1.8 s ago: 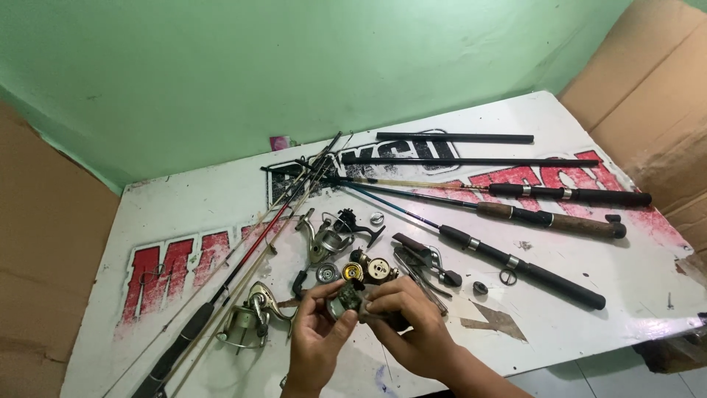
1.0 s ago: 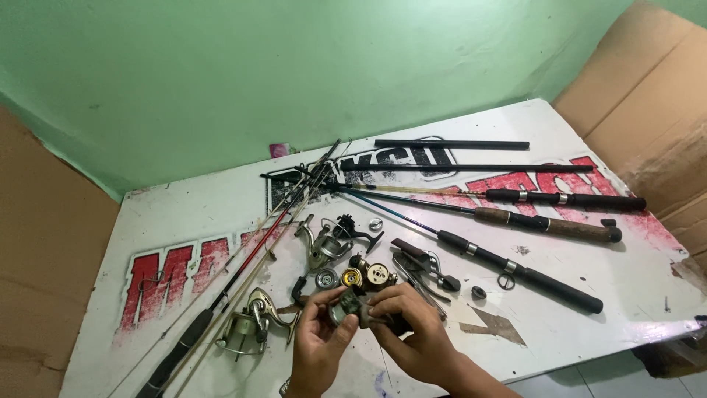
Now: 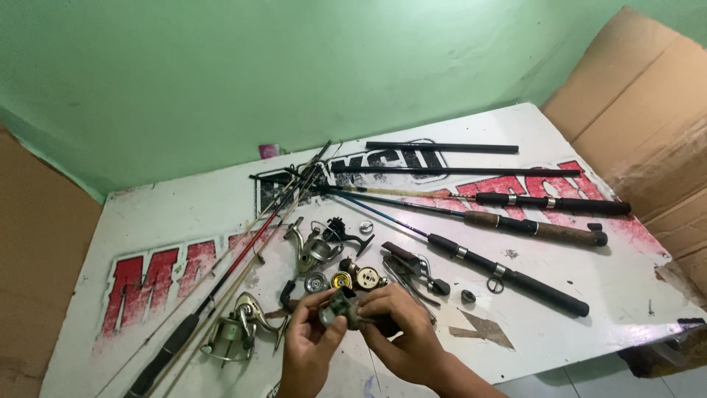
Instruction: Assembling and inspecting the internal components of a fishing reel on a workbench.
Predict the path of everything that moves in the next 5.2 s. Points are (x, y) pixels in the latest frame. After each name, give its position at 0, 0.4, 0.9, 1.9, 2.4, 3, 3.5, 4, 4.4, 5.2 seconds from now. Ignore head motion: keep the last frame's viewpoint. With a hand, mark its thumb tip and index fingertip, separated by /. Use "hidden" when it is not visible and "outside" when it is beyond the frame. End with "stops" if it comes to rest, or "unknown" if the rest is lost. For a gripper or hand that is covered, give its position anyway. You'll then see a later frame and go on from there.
metal fishing reel spool with line: (337, 310) (339, 308) (339, 311) (338, 315) (341, 315) (345, 316) (342, 316) (343, 323) (343, 315) (346, 302)
left hand: (341, 317)/(334, 292) (350, 320)/(335, 289) (351, 325)/(336, 288) (354, 332)/(340, 287) (353, 330)/(340, 289) (358, 332)/(344, 291) (358, 329)/(343, 290) (360, 341)/(348, 303) (355, 336)/(332, 290) (345, 321)/(336, 287)
right hand: (360, 318)/(363, 317) (359, 317)/(360, 312) (364, 318)/(363, 314) (361, 319)/(358, 314) (364, 320)/(358, 318) (370, 308)/(366, 300) (359, 317)/(352, 302) (359, 321)/(353, 308) (361, 321)/(357, 309) (363, 318)/(366, 314)

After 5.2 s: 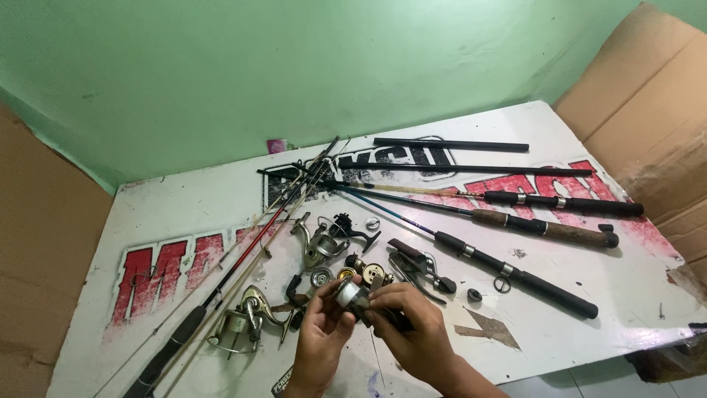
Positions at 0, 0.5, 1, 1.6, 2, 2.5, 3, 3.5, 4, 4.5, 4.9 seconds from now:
metal fishing reel spool with line: (351, 296) (349, 297) (348, 305) (351, 308) (347, 303) (353, 312) (344, 301) (342, 304) (347, 308) stops
small gray-brown rag: (382, 306) (378, 306) (373, 299) (371, 296) (371, 302) (373, 298) (367, 307) (365, 307) (370, 305) (376, 302) (372, 308)
left hand: (350, 315)/(342, 281) (351, 316)/(339, 284) (350, 321)/(343, 287) (355, 326)/(343, 289) (352, 323)/(340, 287) (357, 328)/(344, 293) (351, 320)/(337, 287) (353, 322)/(340, 289) stops
right hand: (369, 312)/(372, 307) (368, 311)/(363, 298) (374, 305)/(365, 295) (376, 303)/(367, 295) (372, 315)/(361, 303) (378, 302)/(366, 295) (362, 324)/(353, 302) (364, 319)/(352, 306) (370, 310)/(360, 299) (376, 312)/(371, 299) (369, 318)/(362, 307)

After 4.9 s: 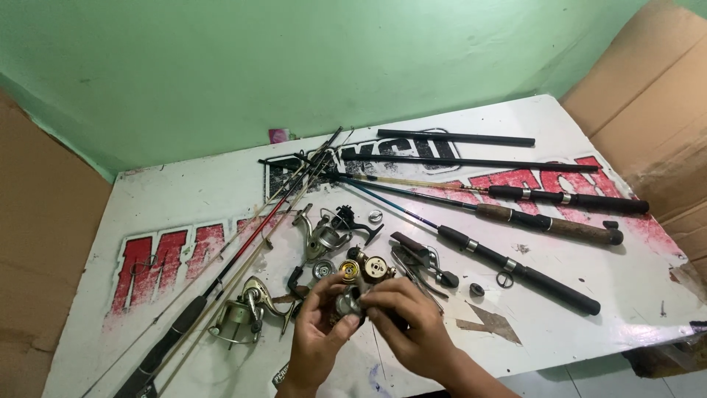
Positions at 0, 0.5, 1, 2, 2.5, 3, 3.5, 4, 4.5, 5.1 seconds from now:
metal fishing reel spool with line: (347, 302) (346, 313) (352, 325) (345, 310) (347, 308) (341, 305) (347, 321) (352, 313) (345, 318) (342, 314)
small gray-brown rag: (372, 301) (368, 303) (373, 310) (368, 305) (377, 310) (363, 308) (371, 309) (386, 310) (361, 310) (355, 302)
left hand: (353, 318)/(343, 277) (361, 324)/(353, 294) (363, 337)/(352, 311) (358, 319)/(344, 294) (351, 323)/(340, 296) (344, 321)/(337, 292) (359, 334)/(352, 306) (356, 329)/(347, 301) (367, 329)/(355, 299) (362, 325)/(345, 289)
right hand: (370, 310)/(362, 299) (362, 324)/(354, 310) (371, 301)/(365, 292) (360, 324)/(356, 312) (369, 304)/(366, 294) (356, 335)/(350, 325) (366, 310)/(359, 302) (382, 302)/(382, 284) (369, 323)/(355, 309) (364, 320)/(352, 301)

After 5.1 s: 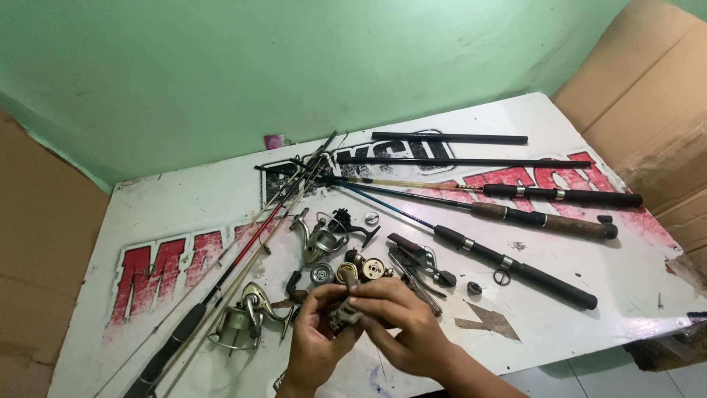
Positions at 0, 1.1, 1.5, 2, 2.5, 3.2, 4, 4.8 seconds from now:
metal fishing reel spool with line: (341, 315) (340, 315) (343, 318) (342, 314) (350, 315) (348, 295) (356, 315) (349, 299)
small gray-brown rag: (352, 303) (349, 303) (351, 304) (350, 300) (360, 298) (379, 292) (372, 297) (386, 309)
left hand: (361, 325)/(344, 290) (363, 328)/(337, 284) (366, 331)/(339, 286) (364, 326)/(336, 282) (366, 331)/(340, 288) (346, 319)/(329, 290) (370, 333)/(351, 298) (350, 324)/(339, 279)
right hand: (361, 321)/(349, 302) (360, 326)/(350, 304) (361, 321)/(352, 304) (357, 322)/(351, 309) (369, 302)/(362, 294) (377, 297)/(373, 286) (378, 300)/(369, 289) (393, 296)/(387, 282)

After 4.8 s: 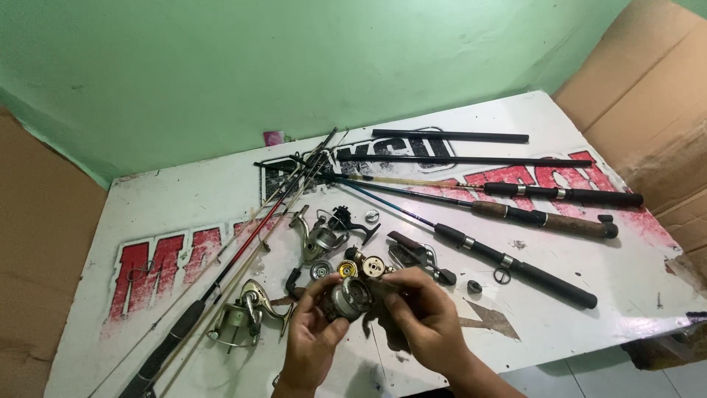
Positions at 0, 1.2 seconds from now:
small gray-brown rag: (386, 308) (371, 294)
right hand: (392, 296)/(386, 281) (361, 311)/(366, 282)

